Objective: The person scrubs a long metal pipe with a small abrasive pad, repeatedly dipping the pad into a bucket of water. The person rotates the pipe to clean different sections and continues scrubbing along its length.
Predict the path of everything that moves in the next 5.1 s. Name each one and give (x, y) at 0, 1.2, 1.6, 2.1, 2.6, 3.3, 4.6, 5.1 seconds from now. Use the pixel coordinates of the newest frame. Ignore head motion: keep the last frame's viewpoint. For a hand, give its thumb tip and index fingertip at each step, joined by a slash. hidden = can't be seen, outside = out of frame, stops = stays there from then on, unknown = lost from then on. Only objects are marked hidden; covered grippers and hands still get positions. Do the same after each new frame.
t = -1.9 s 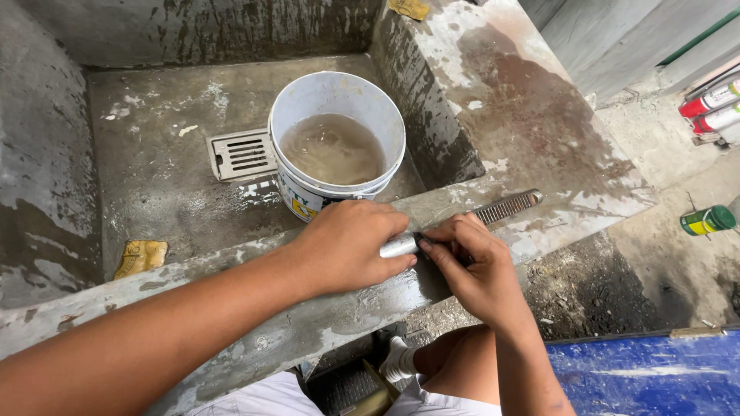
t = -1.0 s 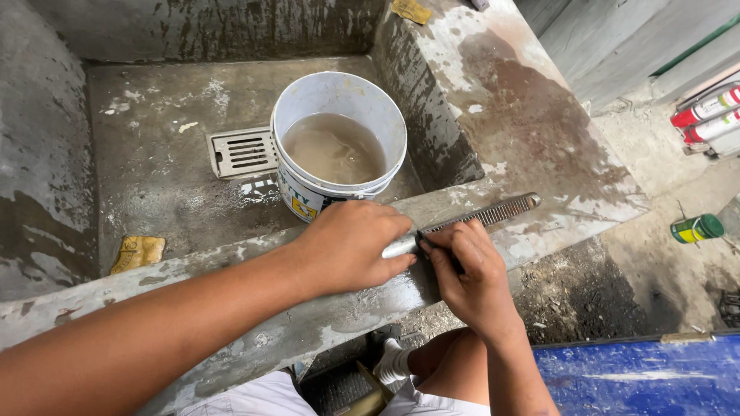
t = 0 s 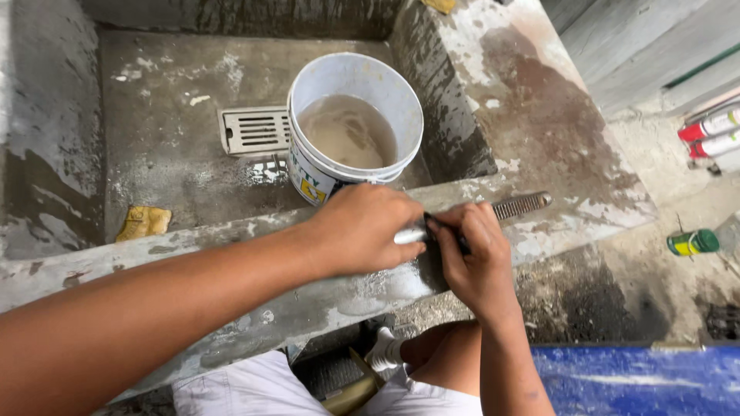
small black abrasive pad: (429, 222) (423, 228) (424, 238) (424, 241) (426, 229) (429, 236) (425, 217) (428, 223)
right hand: (438, 233)/(443, 228) (433, 236)/(435, 230) (433, 245)/(435, 239) (426, 246)/(431, 239) (436, 240)/(441, 235) (432, 242)/(439, 237) (434, 229)/(441, 227) (431, 228)/(435, 226)

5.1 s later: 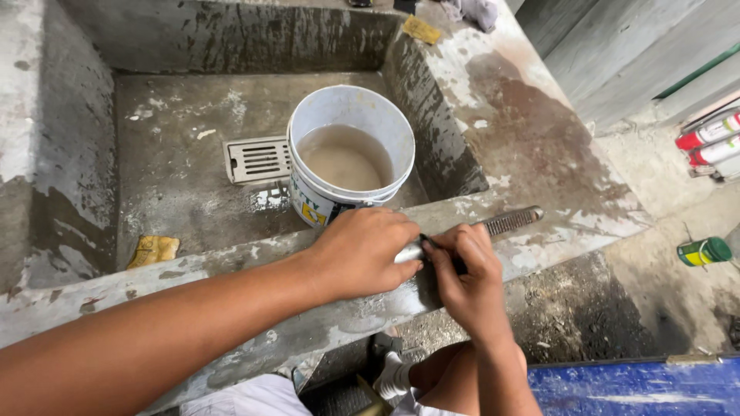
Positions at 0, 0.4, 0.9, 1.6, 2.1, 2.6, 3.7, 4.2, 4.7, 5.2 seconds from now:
small black abrasive pad: (425, 240) (422, 239) (425, 243) (420, 241) (421, 236) (422, 244) (418, 246) (417, 242) (421, 244) (500, 192)
right hand: (429, 246)/(432, 243) (430, 249)/(436, 247) (428, 248)/(434, 247) (433, 252)/(436, 244) (429, 248)/(433, 242) (428, 250)/(431, 248) (426, 254)/(429, 248) (425, 254)/(430, 250) (429, 251)/(430, 247) (498, 192)/(505, 193)

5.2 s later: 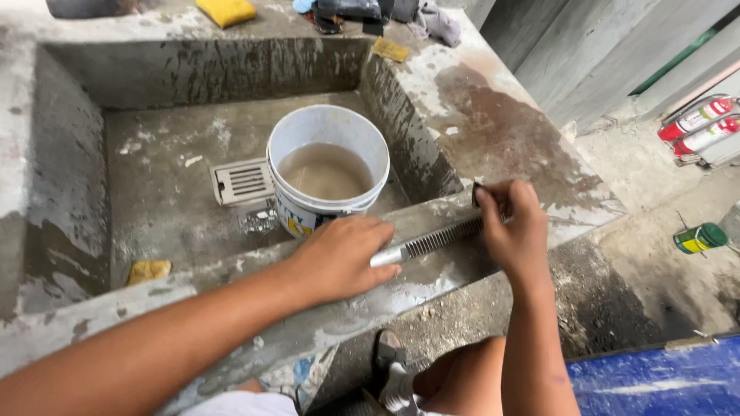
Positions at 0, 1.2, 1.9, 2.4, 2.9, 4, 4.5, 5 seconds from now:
long metal pipe with toothed end: (388, 257) (391, 254) (416, 250) (391, 253) (402, 252) (418, 249) stops
small black abrasive pad: (478, 193) (413, 175) (352, 161) (425, 232) (426, 242) (429, 249) (423, 239) (421, 241)
left hand: (395, 273)/(384, 241) (365, 284)/(398, 249) (400, 275)/(395, 255) (399, 271)/(397, 245) (406, 268)/(402, 246) (410, 270)/(405, 252) (407, 272)/(401, 256) (407, 271)/(400, 257)
right hand: (476, 193)/(483, 194) (420, 181)/(417, 169) (358, 173)/(351, 164) (425, 234)/(428, 226) (428, 247)/(433, 237) (432, 249)/(430, 238) (431, 249)/(429, 236) (428, 247)/(424, 233)

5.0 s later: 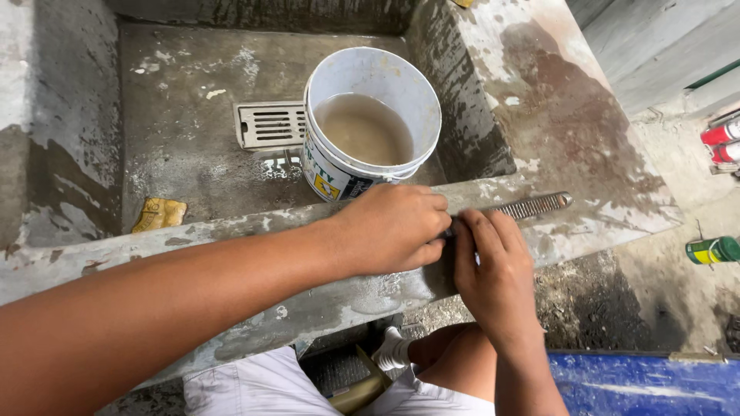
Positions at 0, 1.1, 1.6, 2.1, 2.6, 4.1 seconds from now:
long metal pipe with toothed end: (450, 226) (427, 235) (435, 232) (423, 232) (432, 229) (432, 235)
small black abrasive pad: (457, 221) (445, 211) (454, 233) (474, 234) (464, 179) (471, 190)
left hand: (435, 250)/(430, 234) (428, 250)/(419, 234) (431, 251)/(423, 234) (420, 250)/(409, 230) (404, 254)/(427, 222) (405, 265)/(426, 230)
right hand: (463, 228)/(462, 213) (455, 227)/(456, 210) (458, 236)/(458, 220) (471, 239)/(477, 227) (460, 182)/(466, 173) (467, 193)/(474, 185)

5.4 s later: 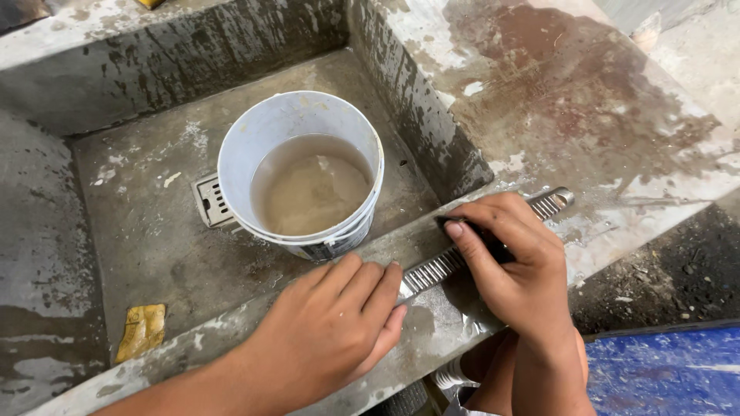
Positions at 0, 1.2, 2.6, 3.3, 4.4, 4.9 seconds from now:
long metal pipe with toothed end: (407, 285) (431, 261) (440, 254) (436, 257) (532, 213) (440, 252)
small black abrasive pad: (451, 223) (456, 248) (449, 256) (443, 260) hidden (422, 186)
left hand: (396, 319)/(390, 269) (425, 290)/(409, 265) (424, 294)/(415, 275) (425, 291)/(414, 273) (428, 287)/(427, 275) (419, 285)/(414, 266)
right hand: (452, 226)/(455, 210) (462, 261)/(468, 245) (455, 260)/(453, 244) (452, 266)/(448, 250) (372, 174)/(366, 166) (430, 199)/(440, 188)

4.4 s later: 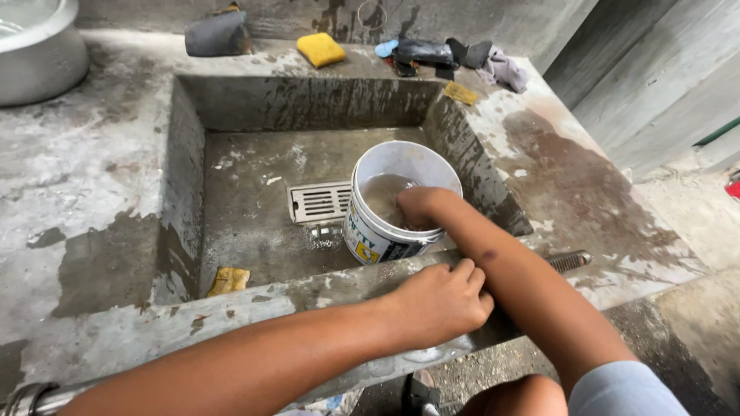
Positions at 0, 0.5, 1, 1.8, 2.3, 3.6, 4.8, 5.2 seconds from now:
long metal pipe with toothed end: (555, 265) (482, 281) (476, 283) (498, 271) (475, 274) (463, 291) stops
small black abrasive pad: hidden (471, 232) (487, 271) (488, 274) (477, 269) (482, 273) (488, 287) (489, 299)
left hand: (463, 311)/(463, 301) (461, 303)/(459, 288) (463, 301)/(463, 286) (463, 300)/(466, 284) (456, 305)/(456, 290) (467, 302)/(458, 276) (463, 304)/(454, 279) (460, 303)/(447, 281)
right hand: (408, 224)/(404, 217) (477, 241)/(482, 237) (487, 281)/(492, 274) (486, 283)/(495, 277) (484, 289)/(488, 271) (491, 291)/(492, 274) (490, 293)/(489, 276) (499, 317)/(498, 297)

